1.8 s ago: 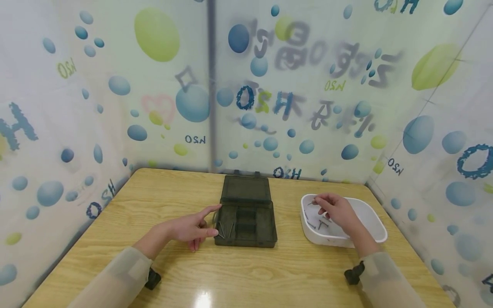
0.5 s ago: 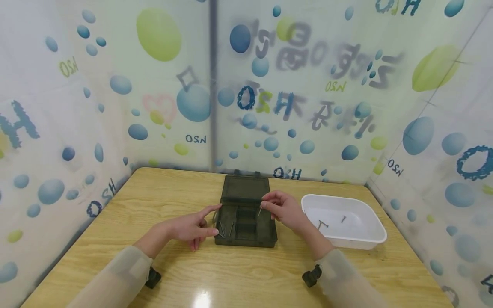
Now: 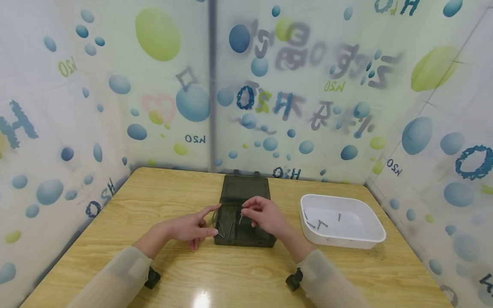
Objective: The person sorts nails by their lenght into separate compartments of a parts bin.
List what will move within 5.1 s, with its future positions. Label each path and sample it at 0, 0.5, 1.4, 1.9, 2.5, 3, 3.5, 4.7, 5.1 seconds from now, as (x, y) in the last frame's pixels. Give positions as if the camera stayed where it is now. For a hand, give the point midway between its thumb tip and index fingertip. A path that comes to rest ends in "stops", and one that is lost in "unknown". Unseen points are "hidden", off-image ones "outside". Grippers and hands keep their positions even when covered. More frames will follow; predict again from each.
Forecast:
right hand: (238, 209) (231, 213) (231, 210) (240, 208) (288, 196) (303, 204) (301, 217) (304, 218) (305, 217)

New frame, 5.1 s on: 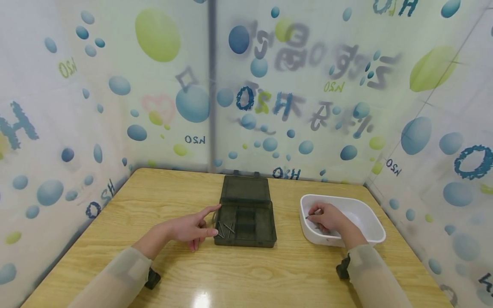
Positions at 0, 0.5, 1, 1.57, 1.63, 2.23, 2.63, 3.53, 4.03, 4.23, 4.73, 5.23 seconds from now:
long metal nail: (308, 217) (310, 215) (310, 215) (312, 214) (312, 214) (301, 195) (282, 201) (249, 208) (235, 221) (233, 226) hidden hidden
right hand: (305, 217) (309, 216) (309, 216) (310, 212) (310, 211) (297, 197) (278, 201) (244, 210) (232, 218) (230, 220) (241, 217) (280, 208)

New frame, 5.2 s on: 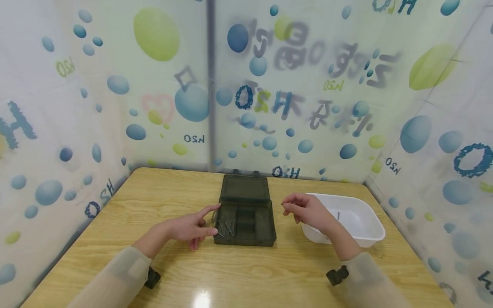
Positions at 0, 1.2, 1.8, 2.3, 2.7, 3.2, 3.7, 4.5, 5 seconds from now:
long metal nail: hidden hidden hidden hidden (320, 214) (322, 209) (315, 204) (280, 200) (260, 210)
right hand: (279, 207) (310, 216) (313, 216) (313, 218) (314, 217) (316, 212) (310, 205) (275, 203) (257, 208)

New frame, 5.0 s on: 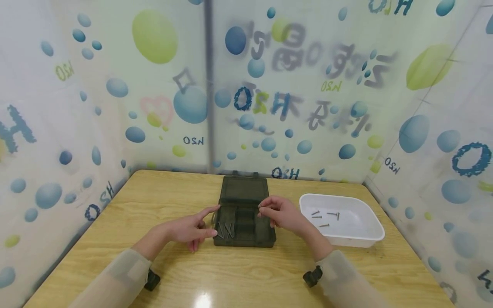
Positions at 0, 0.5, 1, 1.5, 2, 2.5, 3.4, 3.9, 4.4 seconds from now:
long metal nail: (259, 211) (246, 216) (232, 224) (231, 226) hidden hidden hidden hidden hidden
right hand: (256, 209) (242, 214) (229, 220) (228, 222) (233, 220) (265, 213) (321, 219) (321, 226) (322, 228)

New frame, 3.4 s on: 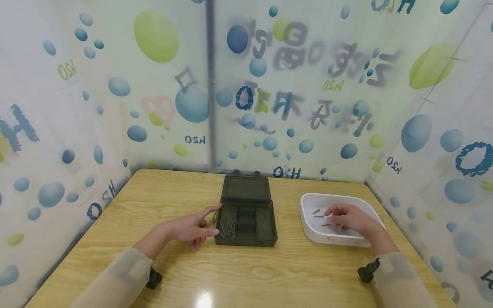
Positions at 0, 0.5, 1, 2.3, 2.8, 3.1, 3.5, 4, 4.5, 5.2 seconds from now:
short metal nail: (326, 225) (326, 225) (325, 225) (324, 226) (313, 207) (300, 205) (282, 209) (271, 216) (266, 220) hidden
right hand: (323, 218) (322, 226) (324, 227) (322, 226) (308, 208) (296, 206) (279, 208) (267, 215) (263, 220) (271, 215)

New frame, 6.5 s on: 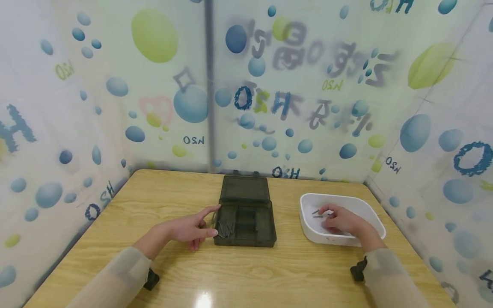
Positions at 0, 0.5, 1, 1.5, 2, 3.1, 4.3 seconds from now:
short metal nail: (317, 216) (317, 218) (318, 221) (317, 221) (320, 214) (292, 204) (267, 213)
right hand: (317, 220) (315, 221) (316, 223) (316, 223) (316, 215) (288, 202) (264, 211)

